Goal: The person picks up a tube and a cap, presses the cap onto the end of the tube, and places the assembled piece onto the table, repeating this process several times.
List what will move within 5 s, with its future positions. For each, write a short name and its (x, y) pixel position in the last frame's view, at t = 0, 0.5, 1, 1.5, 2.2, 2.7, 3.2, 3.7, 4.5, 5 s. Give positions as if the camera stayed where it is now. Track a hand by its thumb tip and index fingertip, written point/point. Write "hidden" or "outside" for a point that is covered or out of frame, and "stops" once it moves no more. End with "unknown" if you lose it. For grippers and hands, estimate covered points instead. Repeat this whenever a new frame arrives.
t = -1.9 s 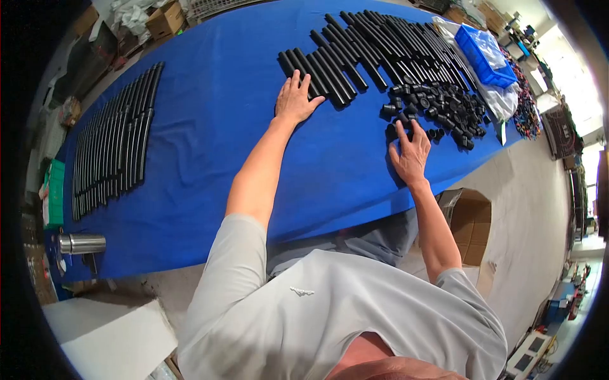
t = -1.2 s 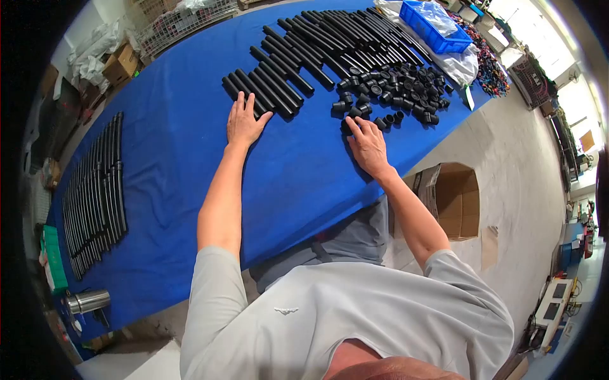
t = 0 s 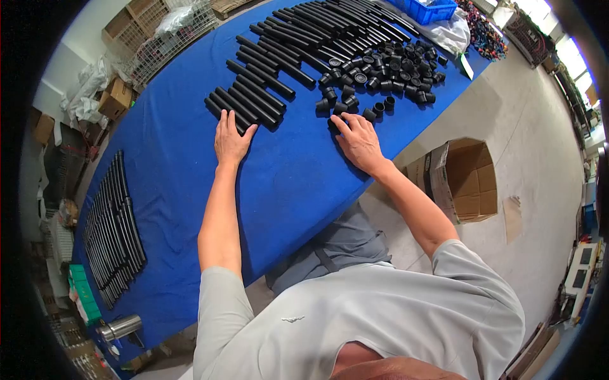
black plastic tube: (218, 113) (218, 113) (218, 113) (218, 113) (218, 113) (218, 113) (223, 123) stops
right hand: (341, 137)/(334, 117) (342, 136)/(336, 118) (340, 138)/(334, 119) (339, 138)/(333, 117) (340, 137)/(331, 117) (338, 133)/(331, 116) (337, 132)/(331, 116) (336, 132)/(333, 116) (353, 136)/(358, 119) (339, 126)/(341, 108)

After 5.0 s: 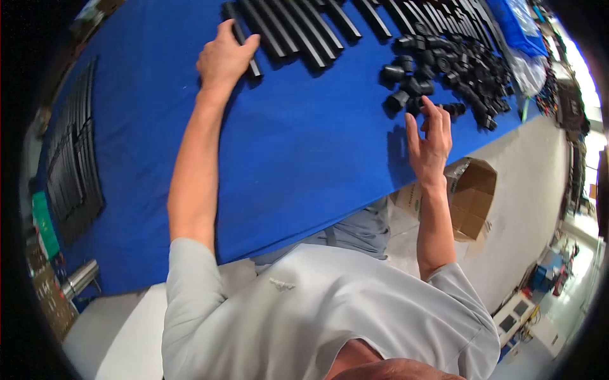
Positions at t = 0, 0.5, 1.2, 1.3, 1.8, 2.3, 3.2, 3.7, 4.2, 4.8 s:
left hand: (256, 35)/(228, 21) (259, 31)/(232, 23) (367, 78)/(364, 67) (442, 171)/(458, 162) (428, 161)/(461, 153) (434, 163)/(463, 154) (430, 160)/(461, 152) (429, 159)/(459, 147) (430, 160)/(460, 149) (436, 160)/(465, 153)
right hand: (409, 116)/(425, 98) (359, 133)/(364, 117) (449, 207)/(466, 208) (458, 197)/(459, 191) (464, 154)/(455, 124) (427, 126)/(431, 109) (419, 117)/(425, 103) (412, 110)/(418, 97) (410, 110)/(414, 98) (422, 124)/(413, 115)

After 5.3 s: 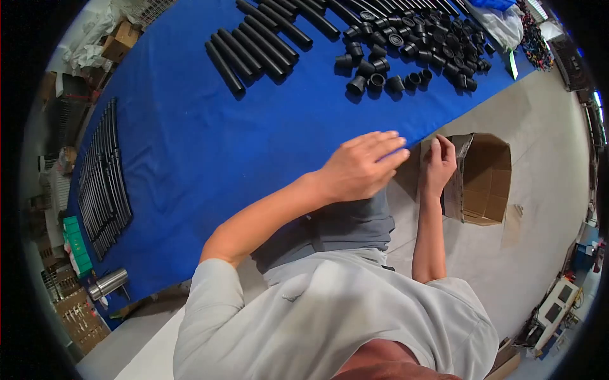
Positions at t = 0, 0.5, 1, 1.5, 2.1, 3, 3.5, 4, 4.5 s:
black plastic tube: (225, 68) (225, 68) (220, 69) (167, 106) (175, 117) (211, 163) (212, 178) (214, 176) (206, 167)
black plastic cap: (356, 87) (356, 87) (336, 94) (234, 93) (234, 110) stops
left hand: (391, 169)/(403, 153) (230, 68)/(205, 64) (231, 78)/(211, 70) (176, 109)/(180, 92) (169, 126)/(167, 110) (175, 192)/(175, 178) (189, 202)/(205, 203) (193, 197)/(209, 204) (177, 199)/(183, 188)
right hand: (433, 140)/(436, 133) (352, 107)/(353, 71) (327, 99)/(329, 78) (228, 100)/(232, 84) (230, 118)/(233, 99) (216, 159)/(207, 144) (212, 164)/(203, 151) (217, 164)/(216, 151) (221, 155)/(216, 143)

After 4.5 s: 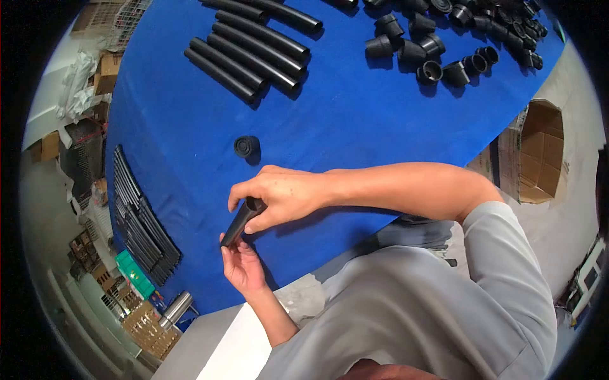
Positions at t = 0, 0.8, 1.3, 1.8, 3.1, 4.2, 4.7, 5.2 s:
black plastic tube: (240, 221) (228, 242) (255, 226) (233, 221) (227, 229) (219, 237) (250, 245) (205, 219)
left hand: (221, 249)/(223, 235) (212, 245)/(202, 220) (251, 254)/(257, 235) (215, 251)/(209, 236) (191, 259)/(191, 242) (236, 236)/(213, 207) (241, 263)/(244, 239) (196, 227)/(193, 213)
right hand: (252, 230)/(241, 211) (257, 250)/(261, 226) (236, 216)/(252, 206) (247, 227)/(222, 212) (251, 228)/(234, 209) (230, 197)/(242, 199) (262, 257)/(237, 244) (244, 201)/(206, 184)

